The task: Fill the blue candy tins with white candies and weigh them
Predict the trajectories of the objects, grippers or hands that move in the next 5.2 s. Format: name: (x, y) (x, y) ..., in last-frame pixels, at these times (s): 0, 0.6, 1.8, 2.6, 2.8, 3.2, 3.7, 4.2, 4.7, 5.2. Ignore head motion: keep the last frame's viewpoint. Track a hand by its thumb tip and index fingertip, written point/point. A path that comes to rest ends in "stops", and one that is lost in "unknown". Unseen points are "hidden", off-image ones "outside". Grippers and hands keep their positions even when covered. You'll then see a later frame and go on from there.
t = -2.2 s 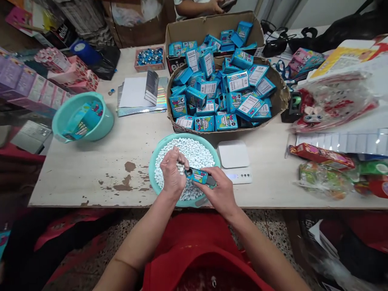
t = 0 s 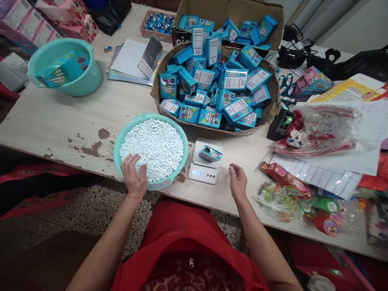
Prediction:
blue candy tin: (210, 154) (210, 154) (199, 161) (93, 120) (103, 124) (96, 123) stops
blue candy tin: (210, 118) (210, 118) (210, 118) (209, 119) (208, 120) (197, 125) (238, 175) (226, 184) (162, 155) (148, 153)
left hand: (145, 165)/(140, 158) (188, 169)/(194, 162) (161, 154)/(164, 152) (92, 124)/(81, 117) (102, 126)/(93, 119) (149, 146)/(144, 137) (161, 147)/(162, 144) (145, 135)/(146, 137) (126, 123)/(133, 133) (128, 125)/(131, 133)
right hand: (230, 167)/(231, 165) (221, 168)/(218, 165) (195, 165)/(200, 156) (205, 121)/(217, 128) (204, 121)/(215, 121) (194, 130)/(206, 117) (238, 170)/(248, 163) (227, 187)/(234, 182) (163, 161)/(166, 152) (150, 158)/(151, 150)

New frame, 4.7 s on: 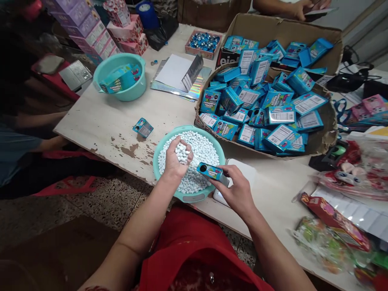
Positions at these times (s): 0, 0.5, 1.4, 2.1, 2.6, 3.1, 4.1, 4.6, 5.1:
blue candy tin: (210, 171) (194, 166) (194, 162) (194, 157) (211, 163) (198, 165) (196, 160) stops
left hand: (182, 136)/(184, 145) (185, 139)/(185, 146) (182, 133)/(187, 139) (171, 130)/(182, 132) (202, 158)/(199, 156) (186, 137)/(185, 145) (188, 133)/(187, 139) (192, 138)/(189, 139) (184, 132)/(186, 139)
right hand: (212, 178)/(214, 168) (196, 172)/(198, 164) (195, 170)/(198, 161) (199, 168)/(203, 157) (215, 172)/(220, 163) (201, 173)/(204, 164) (198, 169)/(202, 160) stops

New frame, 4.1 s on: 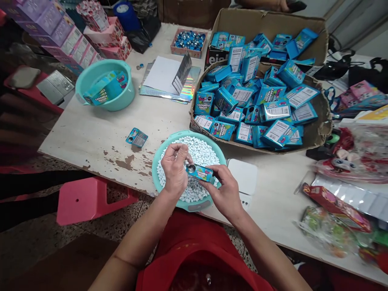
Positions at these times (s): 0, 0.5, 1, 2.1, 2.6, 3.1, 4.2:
blue candy tin: (200, 173) (201, 177) (200, 172) (250, 173) stops
blue candy tin: (222, 130) (222, 130) (222, 130) (222, 130) (225, 128) (251, 185) (220, 179)
left hand: (188, 144)/(187, 150) (193, 149)/(190, 150) (184, 145)/(186, 151) (198, 160)/(195, 151) (229, 133)/(232, 137) (240, 193)/(243, 190) (193, 155)/(191, 159)
right hand: (202, 179)/(205, 170) (202, 180)/(203, 172) (201, 179)/(204, 170) (251, 179)/(257, 174) (266, 186)/(270, 180) (280, 183)/(248, 179) (213, 183)/(220, 175)

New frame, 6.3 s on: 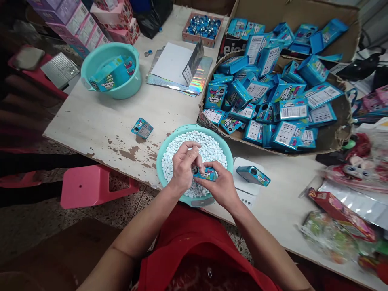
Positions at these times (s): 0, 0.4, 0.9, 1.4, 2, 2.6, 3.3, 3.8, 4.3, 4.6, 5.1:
blue candy tin: (253, 175) (253, 175) (253, 175) (253, 175) (253, 175) (253, 175) (253, 175) (253, 175) (253, 175) (253, 175) (221, 176)
blue candy tin: (205, 174) (217, 174) (223, 177) (211, 171) (209, 169) (209, 168) (211, 169) (255, 192) (285, 204) (289, 206) (289, 206)
left hand: (198, 146)/(201, 148) (194, 153)/(191, 148) (202, 149)/(198, 155) (204, 143)/(201, 148) (207, 140)/(202, 141) (203, 139)/(199, 144) (200, 138)/(200, 146) (203, 154)/(200, 153) (197, 149)/(194, 152) (190, 139)/(190, 147) (198, 135)/(202, 154)
right hand: (197, 176)/(200, 169) (210, 179)/(215, 167) (216, 180)/(222, 172) (202, 175)/(207, 166) (201, 171)/(205, 163) (200, 170)/(204, 162) (200, 170)/(204, 161) (247, 197)/(257, 186) (285, 203)/(298, 208) (265, 187)/(287, 182) (219, 182)/(225, 170)

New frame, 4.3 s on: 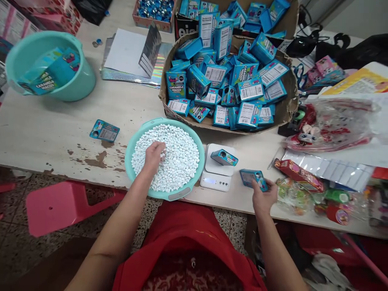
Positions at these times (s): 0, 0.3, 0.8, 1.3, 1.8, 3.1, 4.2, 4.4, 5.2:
blue candy tin: (224, 158) (224, 158) (185, 168) (181, 165) (227, 162) (230, 164) (231, 164) (215, 170) (198, 170)
left hand: (165, 144)/(164, 149) (155, 136)/(157, 144) (144, 131)/(157, 150) (138, 129)/(151, 152) (165, 151)/(164, 148) (228, 163)/(239, 155) (164, 152)/(163, 156) (178, 159)/(179, 159) (175, 157)/(180, 156)
right hand: (254, 179)/(265, 181) (234, 169)/(252, 160) (183, 174)/(187, 161) (179, 171)/(184, 160) (226, 165)/(233, 159) (249, 183)/(265, 179) (228, 167)/(236, 158) (211, 175)/(216, 163) (193, 176)/(196, 165)

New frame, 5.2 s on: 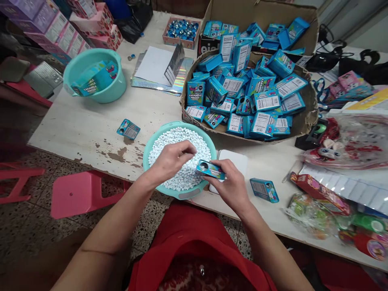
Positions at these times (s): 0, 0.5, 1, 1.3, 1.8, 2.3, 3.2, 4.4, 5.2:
blue candy tin: (210, 170) (237, 168) (236, 168) (236, 168) (240, 168) (141, 127) (130, 147) stops
blue candy tin: (264, 190) (264, 190) (264, 190) (264, 190) (264, 190) (256, 175) (238, 164) (172, 143) (128, 132)
left hand: (191, 154)/(195, 155) (179, 163)/(180, 158) (185, 160)/(186, 156) (196, 157)/(196, 152) (237, 170)/(246, 159) (146, 133)/(130, 122) (197, 153)/(194, 153) (174, 149)/(169, 136) (128, 159)/(107, 147)
right hand: (206, 174)/(209, 164) (236, 169)/(244, 162) (273, 187)/(282, 184) (274, 193)/(282, 190) (266, 193)/(285, 190) (255, 179)/(263, 173) (264, 177)/(263, 173) (206, 147)/(213, 129) (143, 139)/(136, 120)

